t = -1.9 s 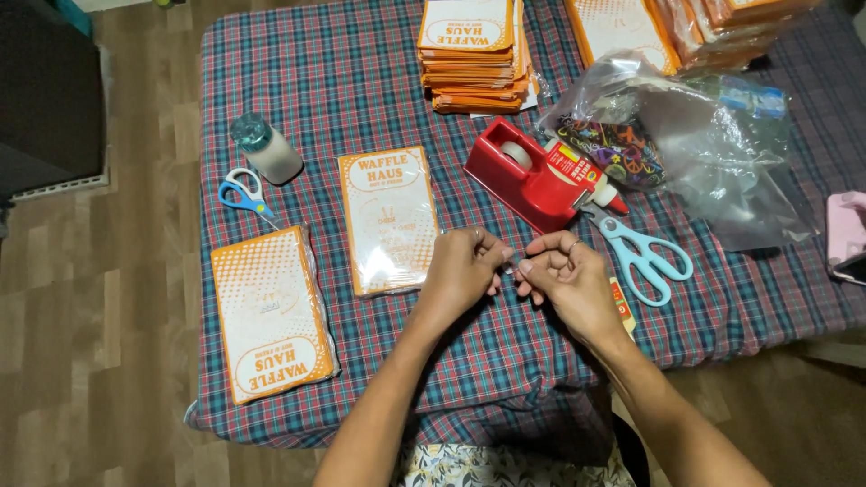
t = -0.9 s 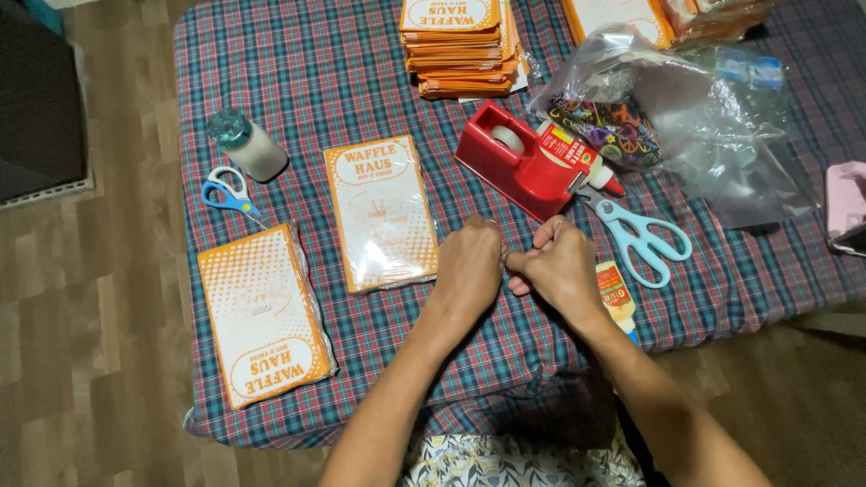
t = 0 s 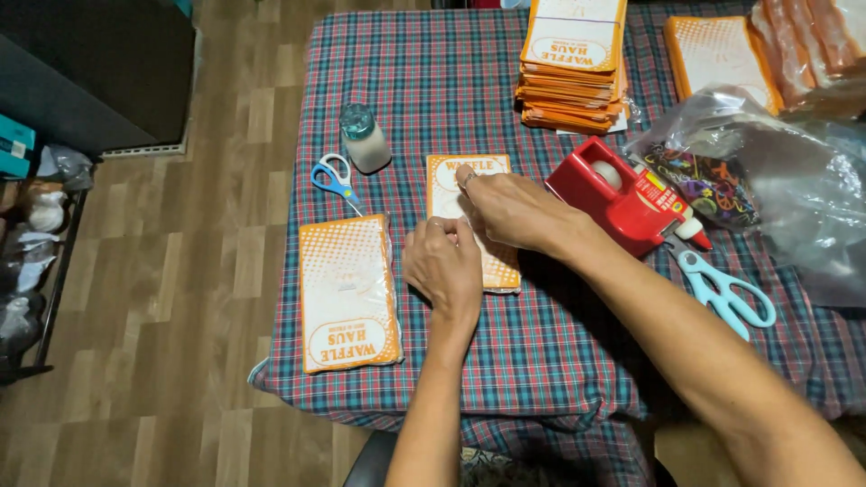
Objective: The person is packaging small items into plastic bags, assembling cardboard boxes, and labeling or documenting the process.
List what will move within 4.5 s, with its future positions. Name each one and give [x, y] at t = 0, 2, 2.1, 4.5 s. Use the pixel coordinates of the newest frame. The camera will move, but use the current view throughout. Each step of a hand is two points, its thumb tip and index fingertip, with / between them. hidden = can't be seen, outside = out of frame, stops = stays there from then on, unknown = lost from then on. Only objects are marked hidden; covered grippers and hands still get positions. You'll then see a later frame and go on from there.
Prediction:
plastic-wrapped Waffle Haus packet: [474, 223] [430, 218] [430, 218] hidden
plastic-wrapped Waffle Haus packet: [721, 61] [721, 61] [721, 61] [347, 292]
left hand: [459, 224]/[456, 235] [460, 237]/[419, 188] [576, 197]/[559, 150] [419, 259]/[306, 228]
right hand: [489, 210]/[475, 218] outside outside [728, 31]/[727, 45]

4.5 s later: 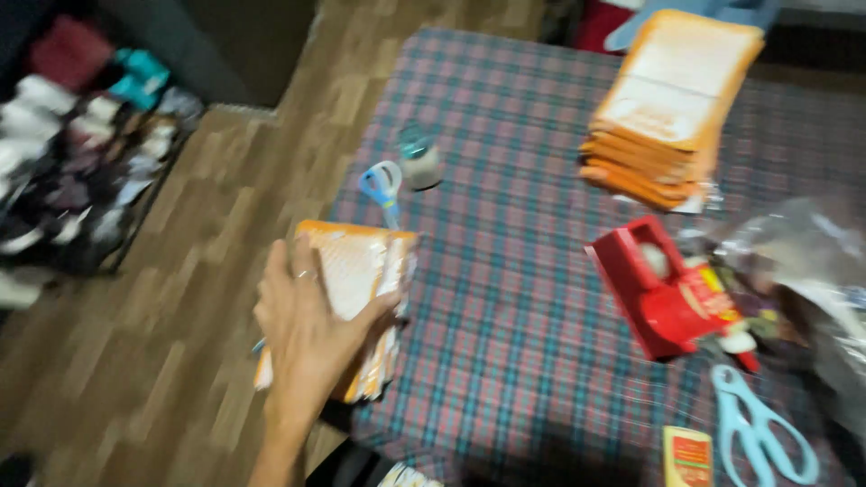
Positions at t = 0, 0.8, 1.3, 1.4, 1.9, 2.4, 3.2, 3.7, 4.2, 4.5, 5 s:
plastic-wrapped Waffle Haus packet: [345, 298] [311, 279] stops
stack of wrapped Waffle Haus packets: hidden outside outside outside outside [538, 218] [514, 243] stops
plastic-wrapped Waffle Haus packet: hidden outside outside outside outside [542, 209] [516, 238] stops
clear zip bag of colorful trinkets: [798, 284] [798, 284] [798, 284] [798, 284] [798, 284] [798, 284] [798, 284] [807, 319] [838, 306] [815, 299] [822, 310]
left hand: [397, 297]/[299, 236] outside outside outside outside [544, 213]/[538, 209] [648, 385]/[649, 362] outside outside outside outside
right hand: [845, 130]/[842, 146] outside outside outside outside [564, 242]/[567, 222] outside [832, 421]/[848, 347] [824, 311]/[798, 276] [725, 307]/[709, 270] [741, 252]/[717, 229]

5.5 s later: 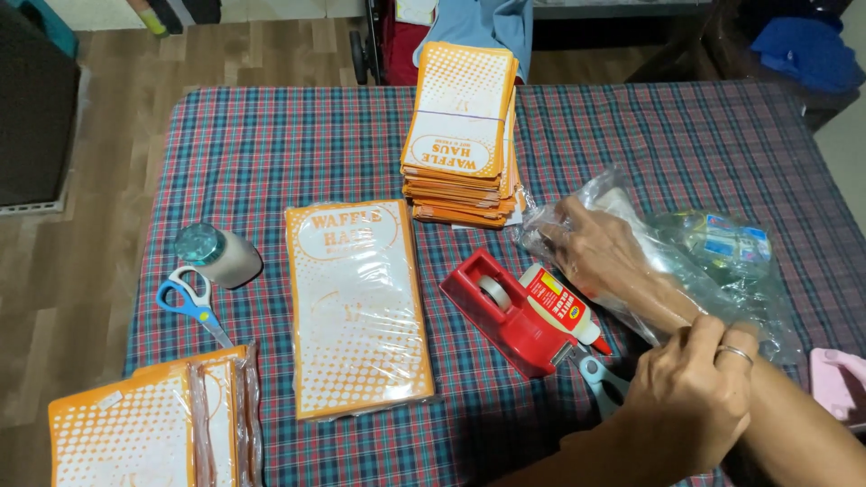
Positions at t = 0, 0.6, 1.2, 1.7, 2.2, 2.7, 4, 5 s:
clear zip bag of colorful trinkets: [636, 261] [647, 273] [726, 300] [667, 292] [672, 295] [655, 326] [627, 318] [627, 318]
small white label: hidden hidden hidden hidden hidden hidden [489, 485] [425, 463]
left hand: [717, 378]/[745, 336] [733, 383]/[742, 343] [764, 443]/[746, 335] [670, 408]/[700, 329] [668, 388]/[683, 327] [627, 336]/[616, 327] outside [359, 481]/[362, 474]
right hand: [554, 243]/[539, 217] [576, 242]/[573, 235] [696, 217]/[688, 211] [667, 261]/[656, 249] [691, 298]/[692, 291] [633, 298]/[620, 286] outside [551, 365]/[546, 355]

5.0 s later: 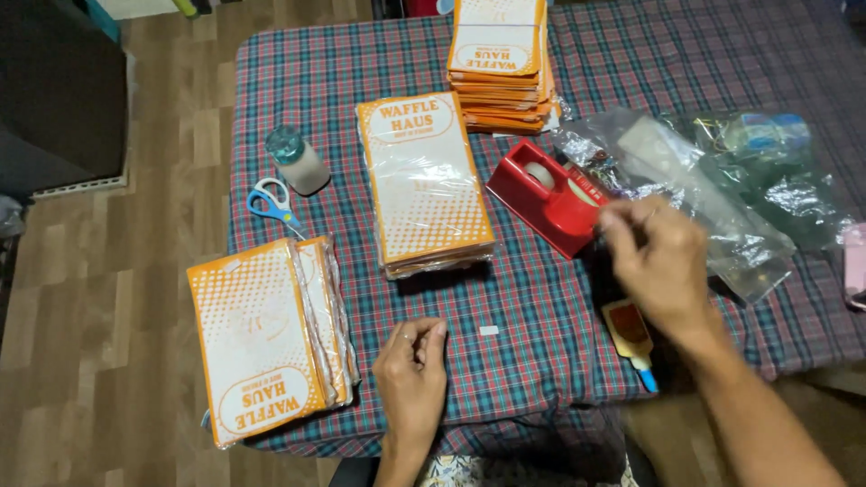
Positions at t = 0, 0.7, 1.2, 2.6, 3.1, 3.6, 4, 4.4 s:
plastic-wrapped Waffle Haus packet: [424, 179] [424, 179] [424, 179] [424, 179] [424, 179] [424, 179] [421, 176] [357, 212]
small white label: [489, 330] [489, 330] [489, 330] [488, 330] [482, 293] hidden hidden hidden
strip of clear tape: hidden [611, 219] [602, 231] [488, 329] [481, 294] hidden hidden hidden
left hand: [441, 327]/[442, 325] [596, 244]/[581, 238] [595, 240]/[582, 237] [475, 331]/[472, 347] [460, 293]/[456, 314] [397, 177]/[385, 185] [385, 188]/[368, 190] [317, 228]/[305, 218]
right hand: [602, 222]/[597, 217] [626, 227]/[625, 228] [615, 242]/[613, 238] [497, 330]/[503, 314] [484, 290]/[517, 282] [421, 173]/[423, 134] [466, 155]/[481, 149] [405, 231]/[420, 197]

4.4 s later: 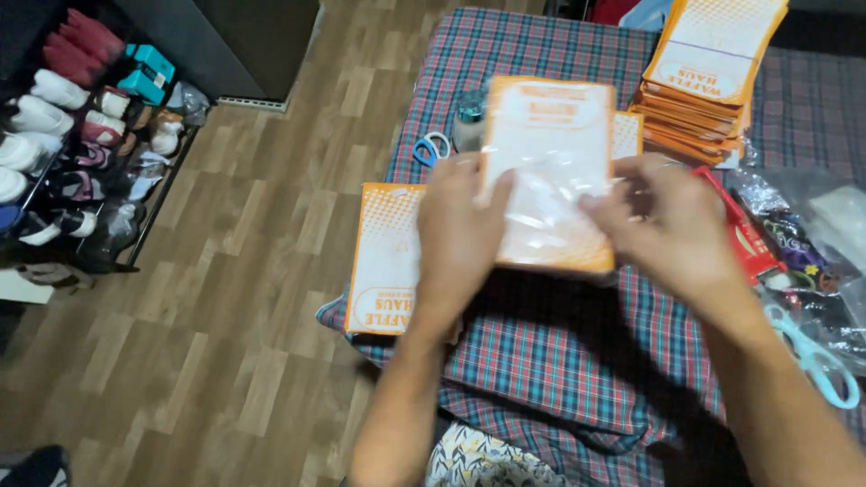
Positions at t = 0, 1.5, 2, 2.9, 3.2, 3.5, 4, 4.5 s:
plastic-wrapped Waffle Haus packet: [548, 173] [468, 242] stops
clear zip bag of colorful trinkets: [805, 250] [805, 250] [857, 243] outside outside outside outside outside
right hand: [581, 205]/[599, 181] outside outside outside outside outside outside outside

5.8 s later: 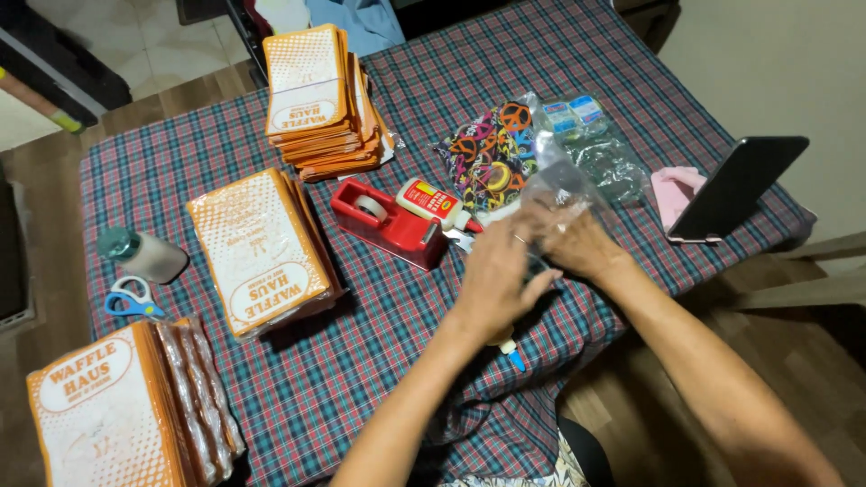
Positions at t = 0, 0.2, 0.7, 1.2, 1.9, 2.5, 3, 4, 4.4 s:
clear zip bag of colorful trinkets: [521, 169] [518, 170] [530, 171] [522, 175] [521, 167] [519, 162] [521, 164] [521, 164] [533, 107]
white sheet of paper: hidden hidden [546, 218] [548, 227] [552, 209] [578, 216] [554, 254] [399, 397] [398, 406]
left hand: [548, 261]/[536, 227] [524, 232]/[529, 226] [525, 215]/[523, 186] [513, 216]/[518, 176] [523, 213]/[521, 180] [512, 189]/[518, 167] [479, 233]/[524, 240] [336, 339]/[311, 321] [464, 270]/[452, 248]
right hand: [523, 226]/[523, 222] [541, 220]/[537, 222] [555, 209]/[552, 221] [557, 220]/[558, 229] [561, 226]/[568, 232] [674, 229]/[639, 217] [631, 352]/[621, 319] [578, 245]/[541, 198] [569, 56]/[579, 53]

